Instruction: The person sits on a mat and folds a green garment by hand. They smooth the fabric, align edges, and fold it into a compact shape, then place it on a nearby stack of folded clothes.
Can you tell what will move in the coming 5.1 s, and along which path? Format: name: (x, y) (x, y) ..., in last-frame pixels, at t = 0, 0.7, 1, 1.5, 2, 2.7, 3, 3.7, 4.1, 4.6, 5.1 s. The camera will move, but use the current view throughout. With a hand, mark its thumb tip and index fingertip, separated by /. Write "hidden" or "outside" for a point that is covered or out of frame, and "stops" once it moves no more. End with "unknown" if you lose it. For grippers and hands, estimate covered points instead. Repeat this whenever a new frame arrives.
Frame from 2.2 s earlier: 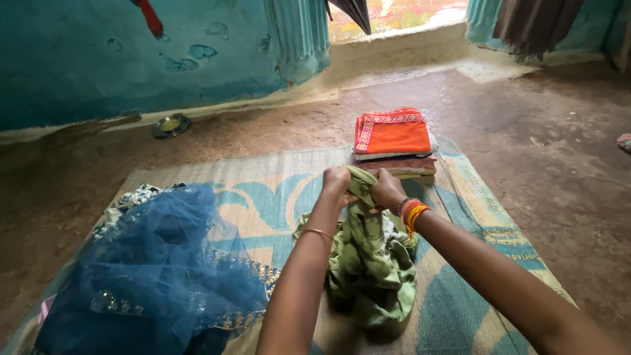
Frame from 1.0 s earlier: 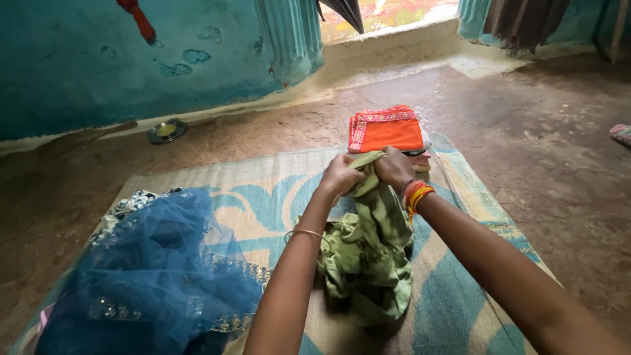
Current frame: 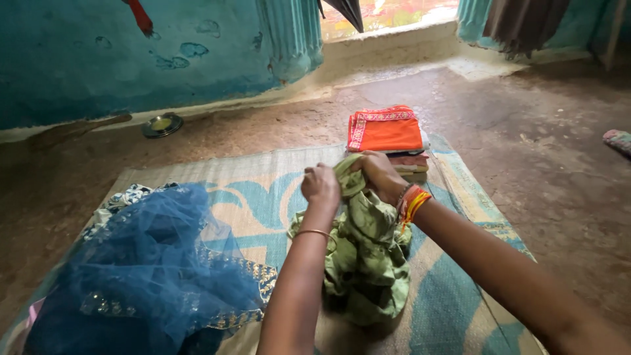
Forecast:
left hand: (326, 178)/(319, 175) (331, 177)/(326, 172) (329, 179)/(329, 180) (333, 179)/(337, 181) (344, 174)/(347, 175) (319, 179)/(315, 176) (338, 179)/(336, 185) (323, 171)/(320, 175) (357, 186)/(362, 183) (322, 169)/(322, 182) (376, 192)/(375, 188)
right hand: (356, 163)/(351, 164) (365, 161)/(357, 163) (352, 183)/(354, 177) (358, 175)/(352, 176) (354, 187)/(355, 187) (333, 181)/(337, 181) (354, 195)/(362, 189) (335, 175)/(334, 173) (371, 188)/(371, 181) (334, 185)/(333, 177) (377, 189)/(380, 178)

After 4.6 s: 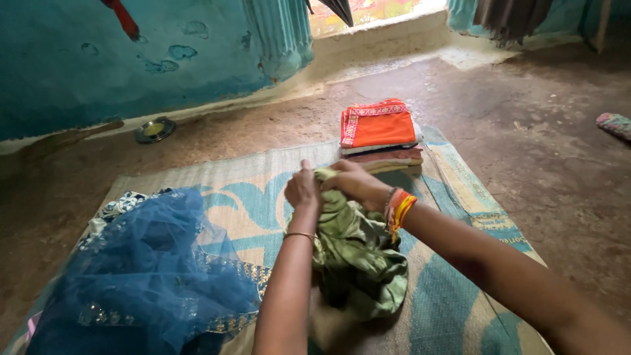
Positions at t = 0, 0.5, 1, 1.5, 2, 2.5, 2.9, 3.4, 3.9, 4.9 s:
left hand: (312, 167)/(314, 179) (368, 186)/(366, 182) (303, 175)/(296, 181) (340, 189)/(335, 175) (349, 175)/(353, 167) (314, 175)/(315, 179) (354, 173)/(357, 167) (339, 172)/(333, 163) (359, 176)/(364, 168) (361, 181)/(369, 173)
right hand: (325, 181)/(324, 174) (369, 183)/(371, 173) (319, 198)/(326, 182) (352, 178)/(350, 184) (357, 184)/(357, 168) (330, 181)/(325, 173) (360, 183)/(364, 178) (347, 158)/(342, 159) (378, 187)/(378, 168) (374, 196)/(373, 172)

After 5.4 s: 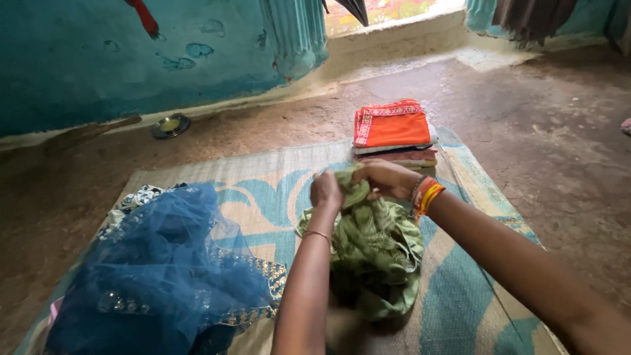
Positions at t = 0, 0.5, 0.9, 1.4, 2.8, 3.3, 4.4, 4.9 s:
left hand: (332, 188)/(329, 184) (387, 174)/(388, 166) (330, 178)/(322, 165) (353, 169)/(358, 167) (320, 168)/(308, 157) (375, 167)/(374, 168) (322, 160)/(314, 167) (368, 171)/(362, 167)
right hand: (354, 178)/(353, 176) (385, 177)/(389, 162) (346, 177)/(346, 175) (367, 176)/(371, 175) (347, 167)/(344, 164) (372, 170)/(380, 163) (339, 168)/(335, 163) (359, 171)/(364, 164)

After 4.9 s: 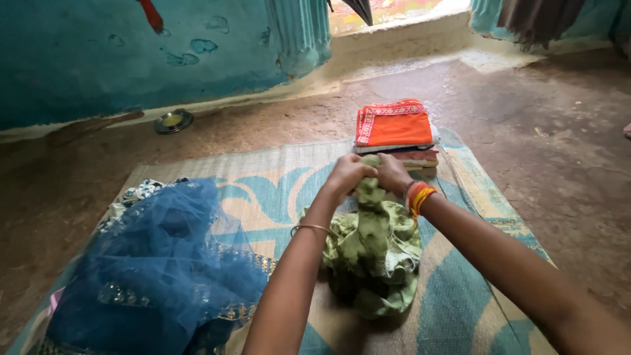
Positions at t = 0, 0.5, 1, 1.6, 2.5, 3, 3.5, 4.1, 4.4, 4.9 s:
green tie-dye garment: (373, 245) (367, 241) (365, 240) (364, 242) (364, 238) (367, 239) (371, 216) (362, 228) (356, 212) (360, 235)
left hand: (375, 171)/(369, 167) (344, 160)/(346, 157) (321, 168)/(315, 156) (320, 168)/(320, 168) (322, 139)/(326, 137) (361, 134)/(364, 135) (353, 175)/(350, 172) (313, 126)/(329, 125) (299, 114)/(322, 106) (313, 174)/(275, 147)
right hand: (365, 171)/(370, 164) (364, 170)/(365, 156) (350, 157)/(354, 156) (368, 163)/(373, 163) (364, 157)/(365, 155) (353, 175)/(347, 166) (402, 68)/(388, 75) (386, 178)/(381, 179) (376, 201)/(375, 197) (362, 157)/(364, 162)

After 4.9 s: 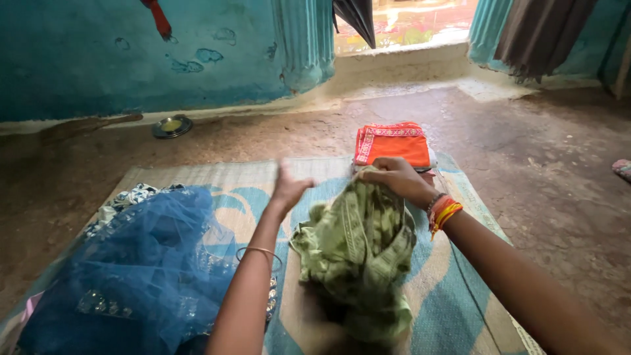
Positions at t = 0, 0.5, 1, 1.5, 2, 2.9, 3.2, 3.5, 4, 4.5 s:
green tie-dye garment: (359, 247) (358, 239) (349, 266) (345, 172) (351, 168) (345, 210) (349, 214) (354, 224) (385, 208) (401, 203)
left hand: (316, 183)/(280, 155) (320, 174)/(315, 171) (291, 204)/(292, 206) (294, 257)/(295, 248) (268, 139)/(249, 100) (285, 172)/(279, 166) (315, 160)/(312, 163) (340, 147)/(337, 155) (382, 184)/(362, 153) (367, 198)/(357, 178)
right hand: (365, 171)/(367, 176) (384, 189)/(379, 180) (414, 203)/(411, 198) (402, 237)/(403, 236) (424, 104)/(418, 97) (405, 177)/(407, 182) (406, 172)/(409, 168) (361, 176)/(357, 168) (393, 144)/(384, 140) (416, 133)/(404, 128)

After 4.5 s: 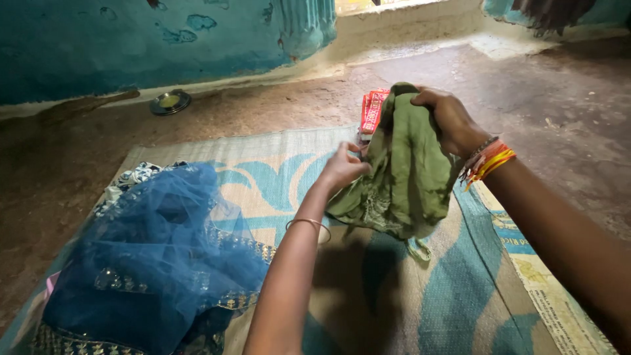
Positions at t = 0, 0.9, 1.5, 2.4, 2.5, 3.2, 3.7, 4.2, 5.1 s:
green tie-dye garment: (402, 173) (377, 199) (367, 205) (399, 173) (395, 175) (415, 195) (403, 181) (385, 194) (366, 205)
left hand: (368, 169)/(358, 149) (343, 147)/(342, 141) (347, 136)/(342, 134) (303, 172)/(305, 175) (282, 171)/(287, 177) (337, 214)/(325, 192) (340, 186)/(343, 187) (317, 177)/(303, 171) (281, 186)/(262, 166)
right hand: (416, 98)/(404, 93) (438, 157)/(444, 150) (367, 177)/(380, 154) (448, 76)/(451, 64) (471, 70)/(471, 63) (427, 108)/(426, 96) (429, 86)/(433, 76) (459, 105)/(462, 112) (452, 134)/(450, 122)

